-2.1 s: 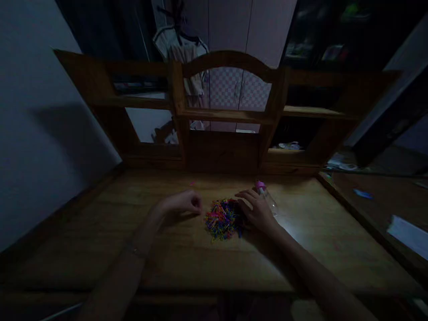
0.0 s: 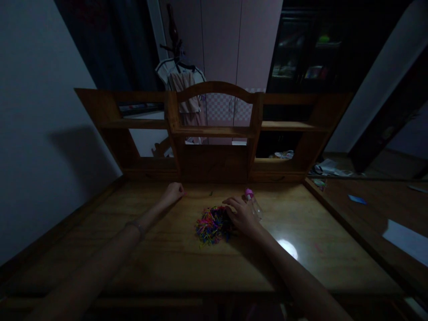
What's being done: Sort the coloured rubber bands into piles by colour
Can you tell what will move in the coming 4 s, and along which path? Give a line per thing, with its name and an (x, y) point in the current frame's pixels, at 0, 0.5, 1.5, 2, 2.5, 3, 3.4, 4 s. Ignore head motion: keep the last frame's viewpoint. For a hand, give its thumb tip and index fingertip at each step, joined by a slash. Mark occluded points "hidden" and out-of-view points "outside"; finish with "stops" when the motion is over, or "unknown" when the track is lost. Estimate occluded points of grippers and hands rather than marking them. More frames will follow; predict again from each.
red rubber band: hidden hidden hidden (220, 208) (185, 209) (169, 221) (169, 225) (169, 225)
left hand: (186, 193)/(184, 194) (198, 190)/(199, 191) (219, 208)/(225, 205) (219, 209)/(222, 208) (185, 209)/(187, 208) (170, 220)/(170, 218) (206, 228)/(206, 221) (201, 220)/(201, 219)
right hand: (228, 207)/(223, 204) (227, 210)/(223, 204) (227, 208)/(222, 207) (224, 210)/(221, 210) (226, 209)/(223, 209) (233, 204)/(229, 205) (235, 203)/(232, 204) (226, 214)/(219, 203)

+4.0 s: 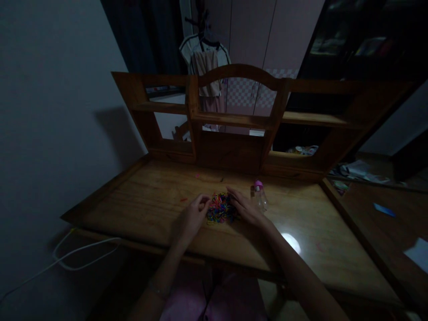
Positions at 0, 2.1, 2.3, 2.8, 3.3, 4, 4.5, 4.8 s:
pile of multicoloured rubber bands: (222, 209) (224, 219) (224, 219) (222, 218) (230, 227) stops
left hand: (210, 201)/(210, 200) (221, 196)/(222, 196) (213, 198)/(212, 197) (201, 210)/(206, 207) (222, 215)/(227, 210) (205, 203)/(208, 198) (211, 199)/(214, 196) (212, 210)/(221, 207)
right hand: (233, 200)/(227, 189) (254, 207)/(248, 205) (249, 209)/(245, 208) (243, 208)/(237, 205) (229, 205)/(226, 212) (237, 207)/(233, 212) (244, 212)/(240, 207) (250, 217)/(245, 211)

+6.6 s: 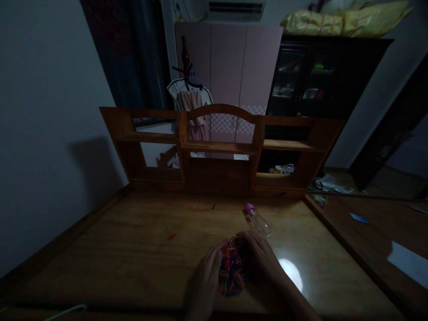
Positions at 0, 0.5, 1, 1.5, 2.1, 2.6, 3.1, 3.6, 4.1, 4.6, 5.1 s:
pink rubber band: hidden hidden hidden hidden hidden hidden hidden hidden (247, 241) (236, 246) (226, 257)
left hand: (218, 254)/(224, 244) (217, 251)/(222, 245) (222, 257)/(223, 253) (226, 262)/(225, 266) (223, 260)/(222, 262) (224, 261)/(223, 263) (223, 261)/(224, 263) (223, 262)/(224, 262) (224, 263)/(225, 263) (224, 263)/(226, 263) (226, 263)/(227, 261)
right hand: (249, 236)/(239, 236) (265, 251)/(259, 244) (254, 267)/(249, 262) (251, 256)/(246, 253) (257, 261)/(252, 253) (254, 254)/(249, 249) (246, 250)/(241, 249) (243, 250)/(247, 249) (246, 240)/(248, 240) (236, 247)/(239, 243) (232, 265)/(227, 264)

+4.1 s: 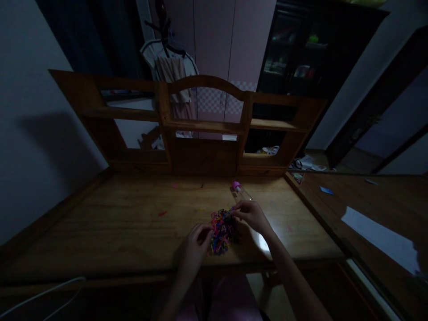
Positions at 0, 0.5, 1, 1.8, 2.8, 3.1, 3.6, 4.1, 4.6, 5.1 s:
blue rubber band: hidden hidden hidden (214, 231) (222, 201) (224, 194) stops
pink rubber band: (232, 211) (223, 215) (214, 224) (213, 231) (170, 185) (175, 185) stops
left hand: (212, 230)/(213, 230) (212, 230)/(214, 230) (213, 230)/(215, 228) (212, 231)/(212, 232) (173, 186)/(171, 188) (186, 213)/(187, 216) (202, 230)/(204, 227) (199, 228)/(204, 230) stops
right hand: (232, 211)/(234, 211) (223, 217)/(225, 213) (219, 231)/(215, 231) (217, 233)/(212, 223) unknown

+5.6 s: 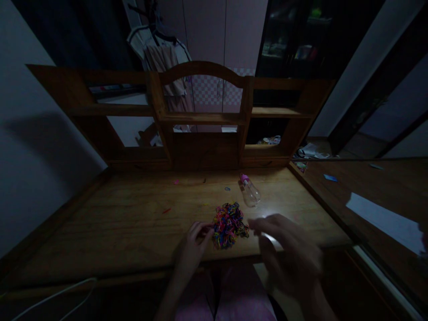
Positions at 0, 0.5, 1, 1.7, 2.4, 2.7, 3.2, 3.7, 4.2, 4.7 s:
blue rubber band: hidden hidden hidden hidden hidden hidden (226, 221) (219, 218) (219, 213) (228, 185)
left hand: (212, 230)/(213, 227) (217, 236)/(218, 229) (217, 237)/(218, 231) (219, 240)/(222, 228) (225, 232)/(226, 226) (224, 230)/(226, 227) (219, 224)/(220, 224) (216, 223)/(218, 221) (214, 220)/(215, 218) (214, 219)/(218, 220)

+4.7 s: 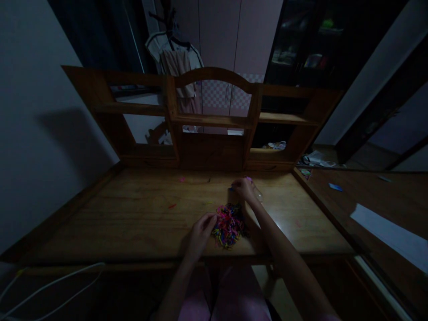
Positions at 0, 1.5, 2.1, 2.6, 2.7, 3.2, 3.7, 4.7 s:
blue rubber band: hidden hidden (232, 198) (209, 211) (208, 211) (229, 188) stops
left hand: (217, 217)/(221, 218) (217, 218)/(221, 218) (217, 218)/(221, 219) (215, 218)/(216, 213) (212, 217)/(216, 214) (209, 209)/(213, 210) (207, 210)/(209, 205) (216, 214)/(218, 212)
right hand: (236, 187)/(232, 186) (236, 207)/(231, 206) (237, 198)/(233, 197) (212, 212)/(210, 210) (211, 211)/(209, 209) (232, 185)/(230, 185) (246, 202)/(242, 199) (247, 211)/(241, 209)

